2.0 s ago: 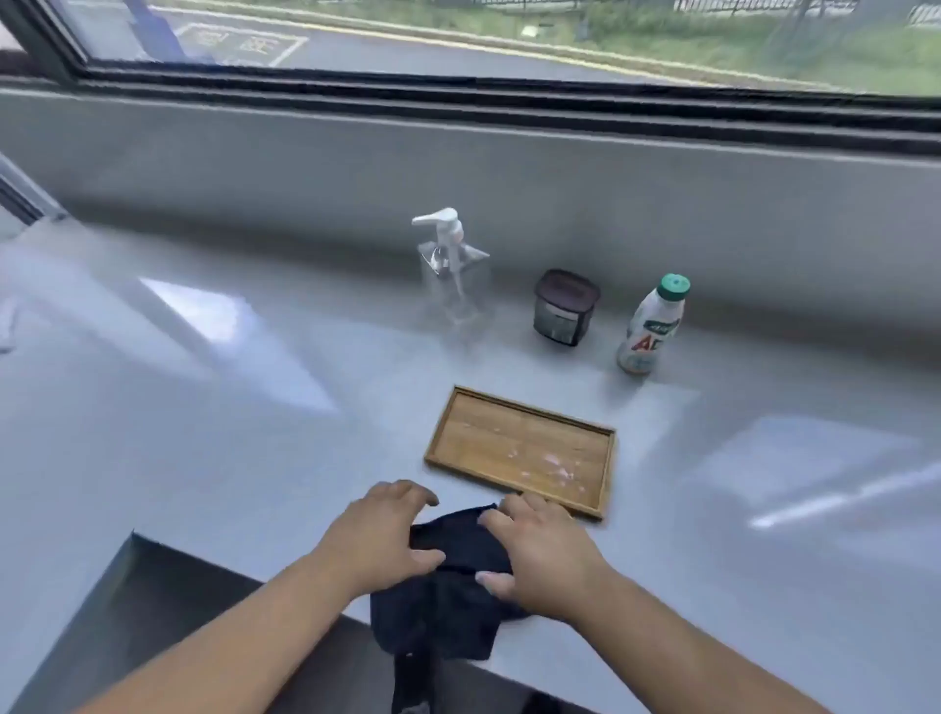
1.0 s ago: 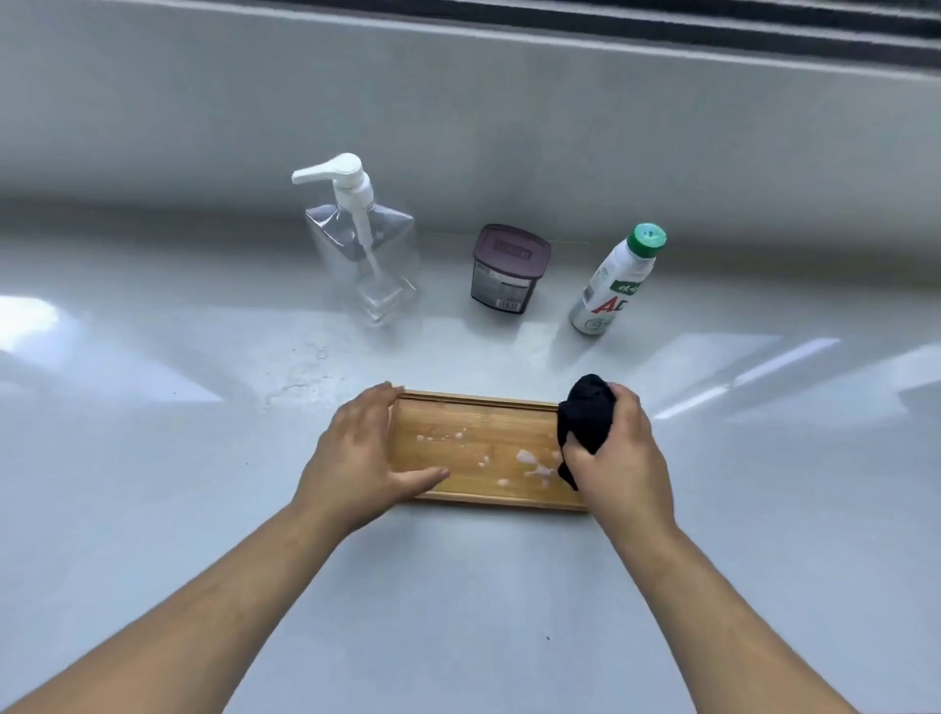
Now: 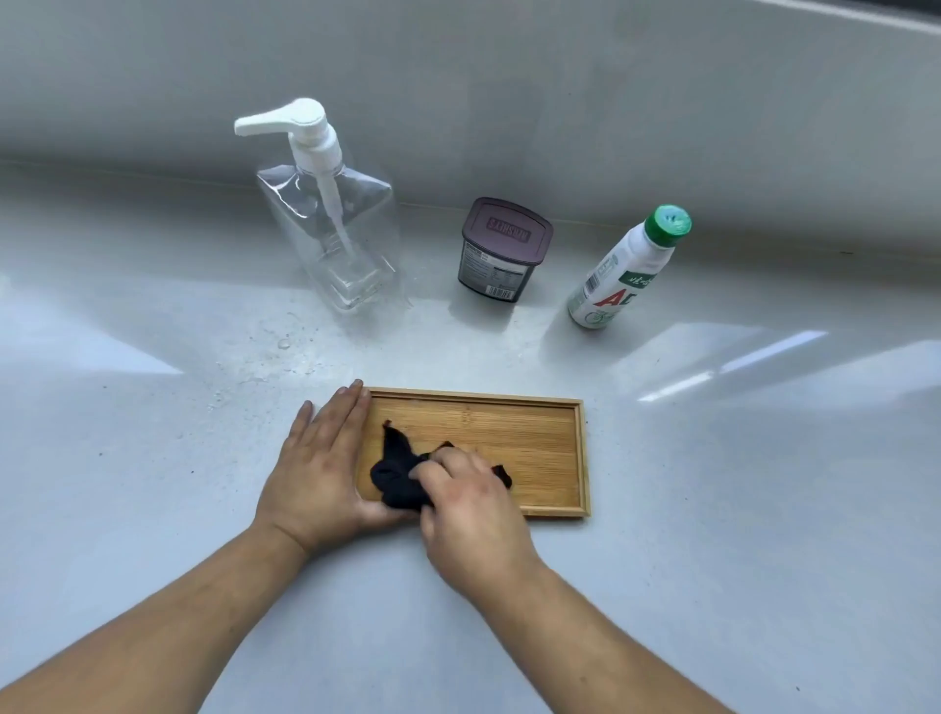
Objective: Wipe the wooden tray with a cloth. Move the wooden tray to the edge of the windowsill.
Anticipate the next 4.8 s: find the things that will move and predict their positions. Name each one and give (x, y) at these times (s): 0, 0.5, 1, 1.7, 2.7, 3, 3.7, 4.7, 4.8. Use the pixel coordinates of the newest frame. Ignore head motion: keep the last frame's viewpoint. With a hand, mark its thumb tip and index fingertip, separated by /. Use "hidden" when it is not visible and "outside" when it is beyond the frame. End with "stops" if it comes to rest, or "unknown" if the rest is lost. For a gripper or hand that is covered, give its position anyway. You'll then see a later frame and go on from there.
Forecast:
dark navy cloth: (419, 474) (375, 417) (401, 423) (475, 458) (442, 550) stops
rectangular wooden tray: (472, 452) (472, 452) (472, 452) (472, 452) (473, 443) (473, 442) (748, 378) (731, 290) (735, 288)
left hand: (417, 502)/(362, 393) (406, 489)/(369, 391) (416, 493)/(360, 388) (418, 505)/(357, 387) (369, 460)/(333, 428) (394, 441)/(364, 431) (800, 389)/(736, 384) (771, 265)/(718, 274) (779, 264)/(701, 258)
right hand: (433, 508)/(419, 479) (386, 440)/(387, 419) (411, 451)/(417, 431) (497, 487)/(486, 460) (575, 487)/(596, 468) (614, 431)/(597, 431) outside/(927, 356) outside/(889, 255) outside/(905, 255)

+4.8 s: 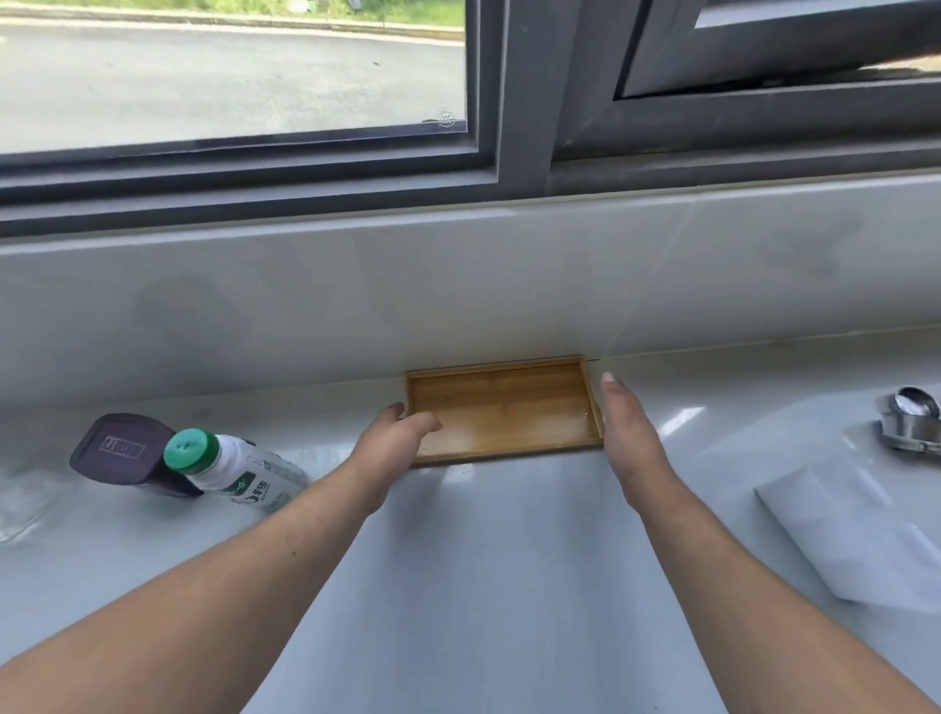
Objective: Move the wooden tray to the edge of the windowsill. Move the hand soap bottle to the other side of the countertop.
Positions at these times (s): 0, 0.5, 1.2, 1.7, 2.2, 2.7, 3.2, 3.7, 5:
clear pump soap bottle: (22, 501) (22, 501) (22, 501) (22, 501) outside outside hidden hidden hidden
left hand: (434, 420)/(404, 405) (184, 641)/(181, 594) outside outside outside outside unknown
right hand: (608, 371)/(607, 370) (354, 614)/(390, 555) outside outside/(10, 540) outside/(19, 470) outside unknown

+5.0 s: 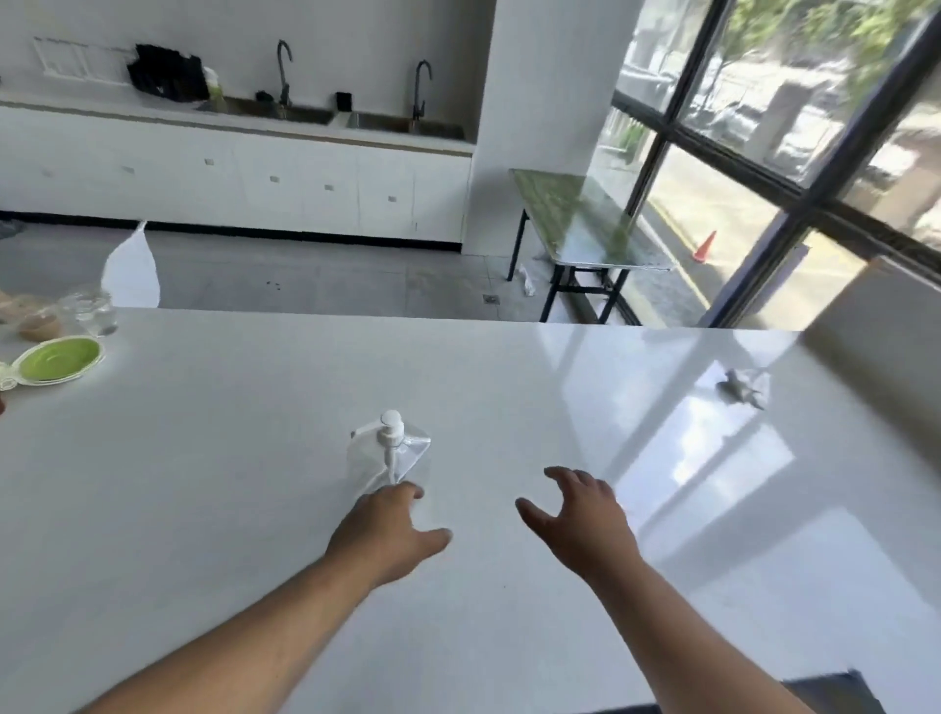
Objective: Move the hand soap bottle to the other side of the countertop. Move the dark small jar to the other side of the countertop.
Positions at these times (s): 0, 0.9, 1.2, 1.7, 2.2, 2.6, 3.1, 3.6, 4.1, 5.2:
small dark jar with purple lid: outside outside outside outside outside outside outside outside outside (546, 471)
left hand: (452, 532)/(420, 488) outside unknown

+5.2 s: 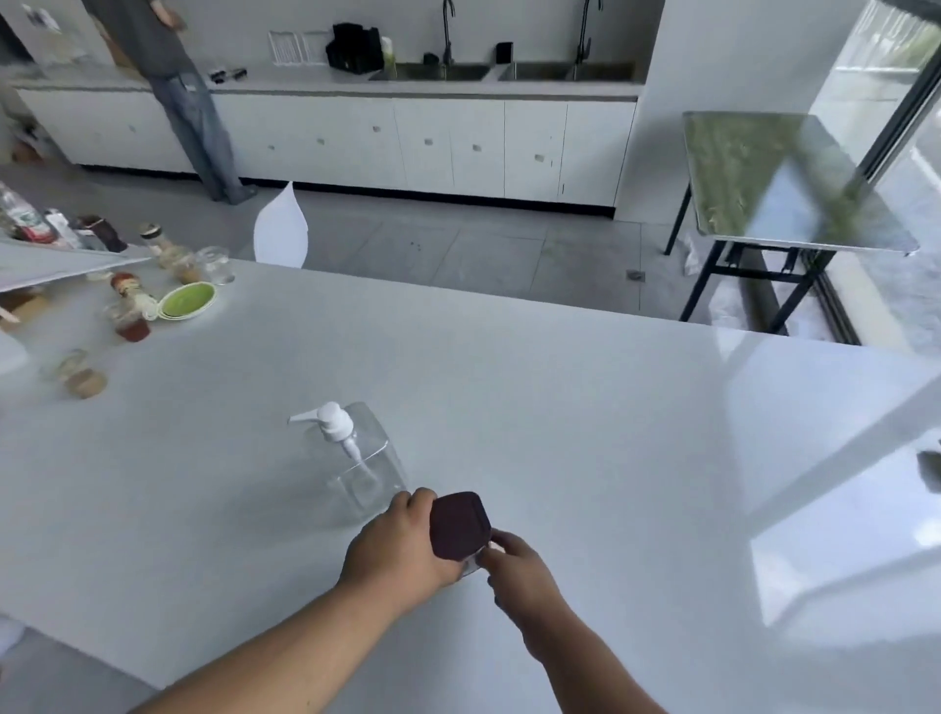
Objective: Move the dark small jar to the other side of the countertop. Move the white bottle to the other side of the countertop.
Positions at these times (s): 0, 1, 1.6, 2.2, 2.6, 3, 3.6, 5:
small dark jar with purple lid: (459, 533) (464, 511) stops
left hand: (490, 561)/(435, 509) outside/(770, 569) unknown
right hand: (484, 560)/(469, 547) outside unknown

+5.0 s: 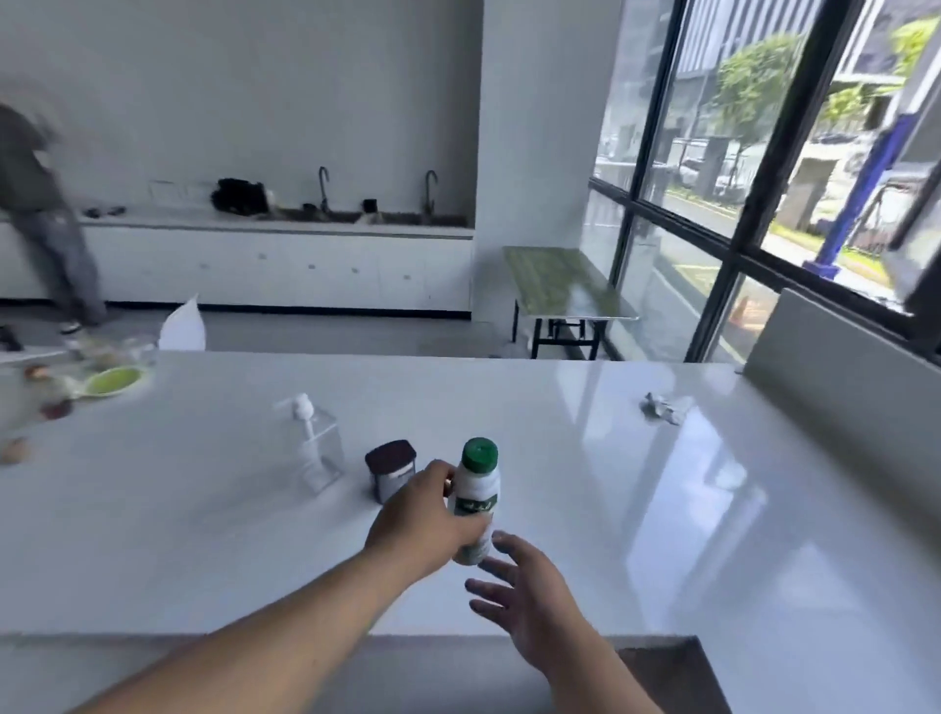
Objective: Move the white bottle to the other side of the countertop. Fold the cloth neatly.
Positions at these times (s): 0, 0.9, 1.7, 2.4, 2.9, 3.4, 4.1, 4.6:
white bottle with green cap: (473, 501) (350, 444) (309, 463) hidden hidden hidden hidden hidden
left hand: (493, 514)/(464, 485) (363, 463)/(346, 456) (363, 492)/(365, 481) outside unknown
right hand: (496, 545)/(485, 547) (358, 489)/(359, 486) (380, 477)/(413, 472) outside unknown

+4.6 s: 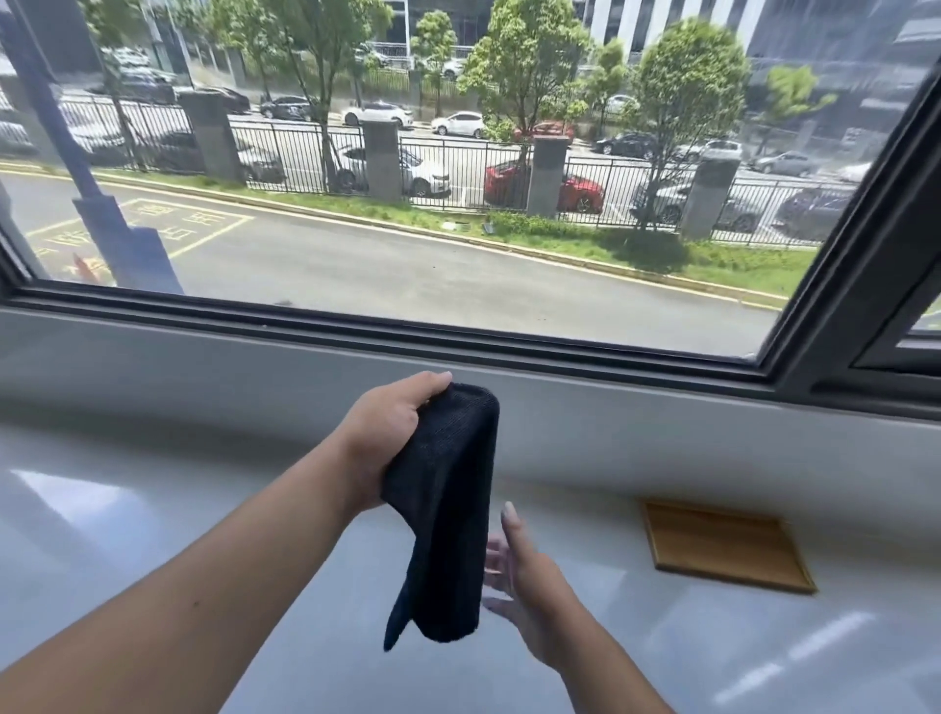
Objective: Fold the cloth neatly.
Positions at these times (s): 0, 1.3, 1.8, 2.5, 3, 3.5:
dark navy cloth: (445, 508) (471, 518) (464, 543) (473, 579) (466, 562) outside
left hand: (452, 383)/(470, 413) (352, 491)/(338, 492) (370, 500)/(362, 512) (436, 538)/(448, 489) (442, 537)/(431, 541) outside/(424, 673)
right hand: (499, 510)/(465, 535) (552, 512)/(538, 499) (542, 534)/(548, 554) (471, 552)/(463, 540) (497, 531)/(487, 524) outside/(470, 677)

